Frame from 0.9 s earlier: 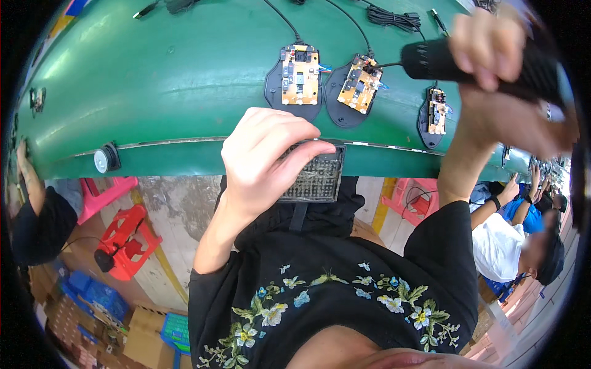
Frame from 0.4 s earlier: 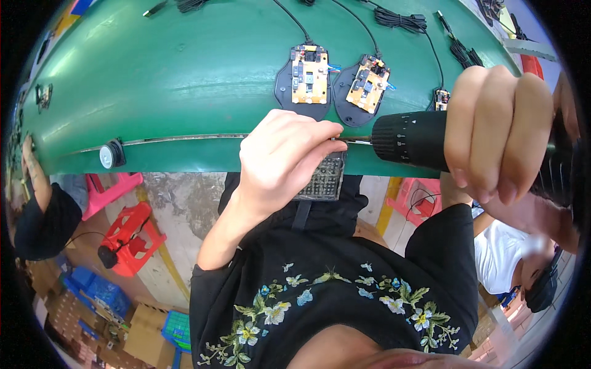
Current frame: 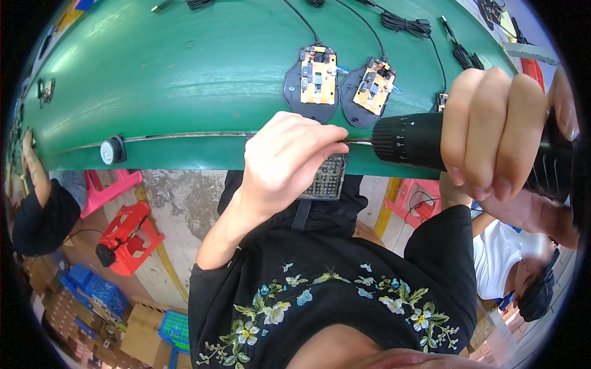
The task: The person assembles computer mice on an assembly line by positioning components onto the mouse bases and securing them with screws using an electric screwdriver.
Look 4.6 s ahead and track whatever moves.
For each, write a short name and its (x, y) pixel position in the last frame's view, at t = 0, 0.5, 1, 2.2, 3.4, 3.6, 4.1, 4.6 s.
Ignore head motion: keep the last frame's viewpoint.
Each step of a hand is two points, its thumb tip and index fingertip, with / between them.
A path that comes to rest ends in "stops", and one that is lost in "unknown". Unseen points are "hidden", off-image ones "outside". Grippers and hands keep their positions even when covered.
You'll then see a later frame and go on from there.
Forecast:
black electric screwdriver: (476, 145) (477, 164) (482, 118) (449, 30) (467, 182) (470, 173) (470, 44) (453, 36)
left hand: (335, 145)/(339, 133) (338, 162)/(341, 143) (284, 166)/(269, 129) (293, 159)/(291, 149) (339, 171)/(333, 155) (342, 183)/(342, 154) (270, 172)/(264, 155) (269, 161)/(266, 153)
right hand: (513, 203)/(511, 197) (496, 227)/(501, 222) (521, 169)/(526, 167) unknown

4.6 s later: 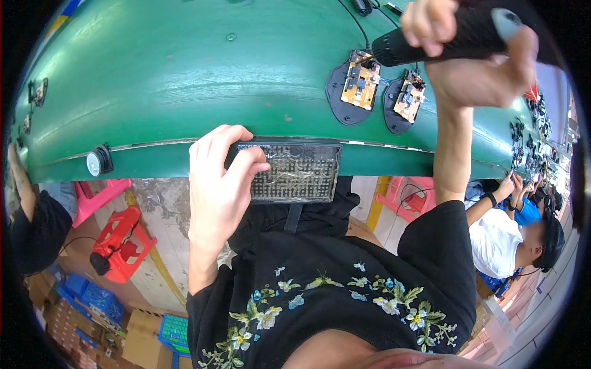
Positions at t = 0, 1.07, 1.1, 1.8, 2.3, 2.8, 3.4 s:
black electric screwdriver: (452, 35) (514, 109) (515, 111) (517, 128) (510, 80) (479, 57) (475, 42)
left hand: (258, 165)/(254, 158) (356, 94)/(360, 80) (353, 94)/(357, 81) (355, 105)/(368, 91) (291, 118)/(298, 96) (259, 128)/(265, 115) (262, 120)/(257, 102)

